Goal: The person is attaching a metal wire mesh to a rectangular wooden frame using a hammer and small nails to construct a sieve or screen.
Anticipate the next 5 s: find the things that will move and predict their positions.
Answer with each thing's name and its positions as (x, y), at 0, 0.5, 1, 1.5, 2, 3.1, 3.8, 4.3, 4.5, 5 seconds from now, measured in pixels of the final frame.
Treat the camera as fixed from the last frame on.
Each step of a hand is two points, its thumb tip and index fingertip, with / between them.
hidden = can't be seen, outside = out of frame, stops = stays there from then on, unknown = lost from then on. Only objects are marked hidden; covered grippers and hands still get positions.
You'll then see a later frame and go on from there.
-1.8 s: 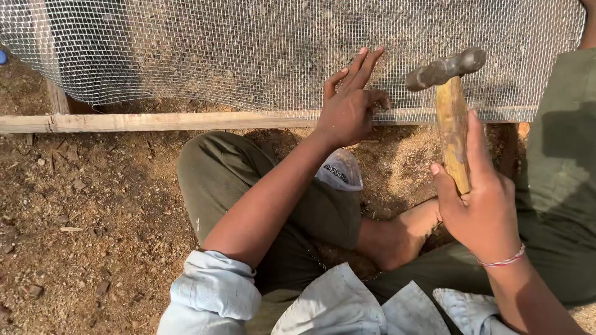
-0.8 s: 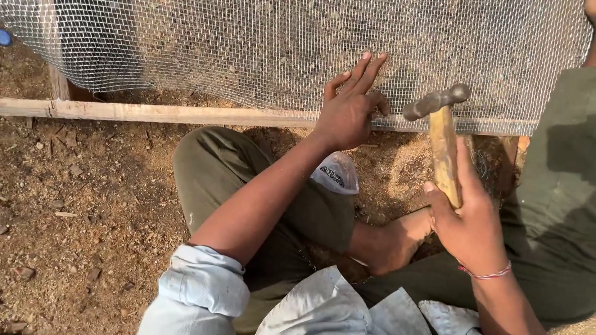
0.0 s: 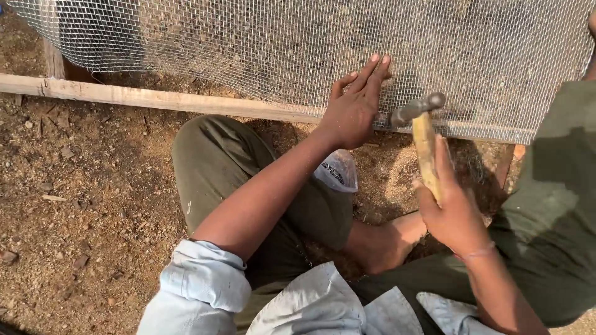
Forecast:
ball-peen hammer with wooden handle: (426, 144) (435, 138) (415, 161) (411, 180) (423, 156) (383, 173) (396, 151) (387, 153) stops
wooden frame with wire mesh: (312, 47) (312, 47) (312, 47) (312, 47) (312, 47) outside outside outside outside outside
left hand: (357, 108)/(383, 58) (353, 106)/(382, 61) (355, 106)/(385, 60) (367, 114)/(389, 51) (370, 94)/(388, 38) (18, 57)/(42, 60) (111, 34)/(96, 37) outside outside (114, 29)/(83, 45)
right hand: (435, 177)/(474, 131) (478, 169)/(503, 109) (416, 206)/(438, 150) (409, 217)/(428, 174) (431, 187)/(438, 159) (388, 215)/(408, 174) (397, 189)/(418, 147) (394, 189)/(412, 145) (393, 194)/(404, 149) (378, 182)/(397, 149)

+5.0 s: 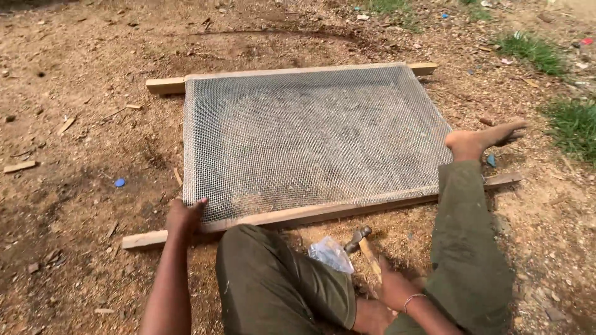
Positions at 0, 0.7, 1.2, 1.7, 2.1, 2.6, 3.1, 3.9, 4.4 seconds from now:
ball-peen hammer with wooden handle: (369, 254) (362, 244) stops
wooden frame with wire mesh: (312, 138) (335, 148) (343, 140) (331, 139) (328, 139) (314, 138) stops
left hand: (208, 200)/(189, 212) (217, 207)/(198, 219) (215, 199)/(180, 202) (218, 153)/(197, 160) (214, 187)/(184, 191) (300, 173)/(285, 154) (320, 173)/(309, 153) (317, 181)/(310, 159) (314, 182)/(307, 161)
right hand: (379, 287)/(384, 258) (308, 189)/(312, 162) (305, 188)/(306, 163) (331, 194)/(321, 174) (328, 201)/(316, 183) (328, 207)/(313, 188) (327, 202)/(316, 185) (331, 216)/(317, 199) (332, 257)/(327, 259)

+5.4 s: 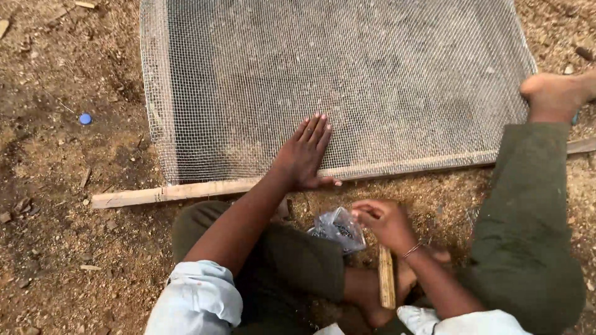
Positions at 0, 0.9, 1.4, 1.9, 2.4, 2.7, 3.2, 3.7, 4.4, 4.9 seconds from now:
ball-peen hammer with wooden handle: (386, 265) (386, 265) (386, 265) (386, 265) (386, 243) (378, 215) (350, 167) (368, 148) (352, 159) (386, 120)
left hand: (341, 181)/(330, 125) (349, 187)/(337, 135) (345, 179)/(340, 165) (345, 181)/(341, 171) (344, 184)/(348, 171) (341, 185)/(347, 172) (341, 188)/(348, 178) (341, 189)/(344, 179) (335, 184)/(324, 129) (339, 184)/(327, 131)
right hand: (357, 213)/(354, 208) (349, 171)/(350, 170) (352, 174)/(349, 170) (351, 179)/(348, 171) (384, 269)/(395, 224) (381, 248)/(383, 225) (380, 209)/(389, 162) (387, 200)/(404, 158) (395, 200)/(385, 161) (407, 184)/(411, 149)

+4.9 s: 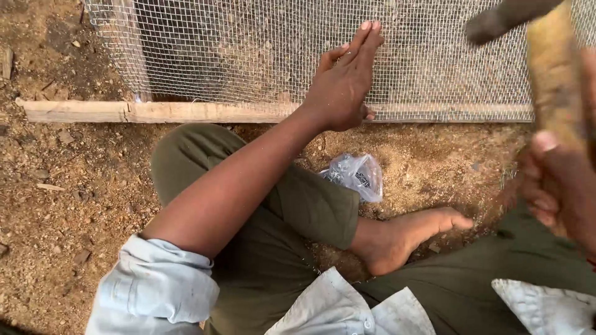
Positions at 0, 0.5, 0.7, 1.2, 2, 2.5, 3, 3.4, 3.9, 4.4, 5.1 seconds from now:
ball-peen hammer with wooden handle: (554, 74) (557, 74) (443, 140) (453, 129) (450, 121) (462, 143) (444, 176) (471, 211) (464, 188) (447, 166) (491, 181)
wooden frame with wire mesh: (354, 37) (354, 37) (354, 37) (354, 37) (354, 37) (354, 37) (354, 37) (354, 37) (415, 9) outside (425, 29)
left hand: (366, 109)/(376, 29) (362, 108)/(374, 32) (363, 113)/(373, 32) (362, 116)/(375, 33) (366, 119)/(375, 34) (363, 112)/(380, 27) (390, 105)/(417, 2) (136, 128)/(74, 110) (178, 113)/(146, 106) (187, 119)/(183, 129) (208, 90)/(118, 56)
right hand: (490, 156)/(512, 99) (491, 130)/(537, 62) (454, 176)/(460, 120) (455, 172)/(469, 112) (485, 129)/(484, 119) (449, 202)/(478, 134) (427, 201)/(428, 192) (453, 193)/(462, 209) (446, 156)/(454, 162) (426, 142)/(428, 146) (386, 110)/(409, 69)

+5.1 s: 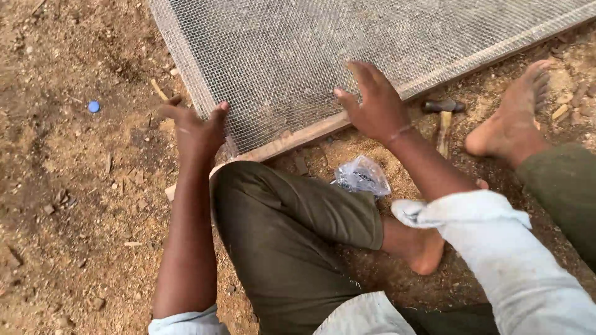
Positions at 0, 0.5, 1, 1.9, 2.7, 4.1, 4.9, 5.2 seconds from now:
wooden frame with wire mesh: (345, 37) (321, 72) (318, 92) (345, 53) stops
left hand: (225, 105)/(181, 99) (234, 115)/(177, 91) (283, 110)/(255, 69) (357, 137)/(346, 81) (355, 135)/(348, 81) (355, 135)/(346, 83) (358, 131)/(344, 95) (352, 125)/(347, 110)
right hand: (338, 92)/(349, 64) (290, 80)/(290, 47) (294, 84)/(308, 79) (381, 197)/(376, 194) (369, 193)/(369, 190) (352, 114)/(354, 110) (355, 119)/(355, 114) (358, 119)/(358, 113)

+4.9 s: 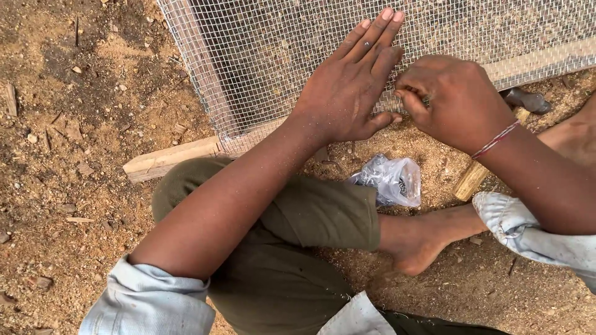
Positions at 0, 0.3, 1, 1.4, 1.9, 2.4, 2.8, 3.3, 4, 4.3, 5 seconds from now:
ball-peen hammer with wooden handle: (498, 145) (498, 145) (490, 131) (517, 138) (455, 136) (449, 135) (451, 135) (470, 125) (462, 113) outside (475, 113)
left hand: (399, 113)/(390, 49) (390, 99)/(390, 76) (391, 95)/(388, 99) (388, 97)/(387, 101) (380, 102)/(392, 101) (382, 99)/(392, 96) (382, 97)/(391, 99) (386, 98)/(408, 29) (383, 106)/(398, 4) (385, 103)/(388, 3) (371, 96)/(419, 20)
right hand: (401, 95)/(405, 88) (406, 96)/(409, 88) (464, 145)/(490, 145) (493, 149)/(504, 144) (452, 186)/(477, 123) (456, 184)/(471, 120) (454, 183)/(470, 125) (470, 181)/(499, 107) (480, 176)/(494, 111) (564, 186)/(559, 186) (461, 164)/(484, 132)

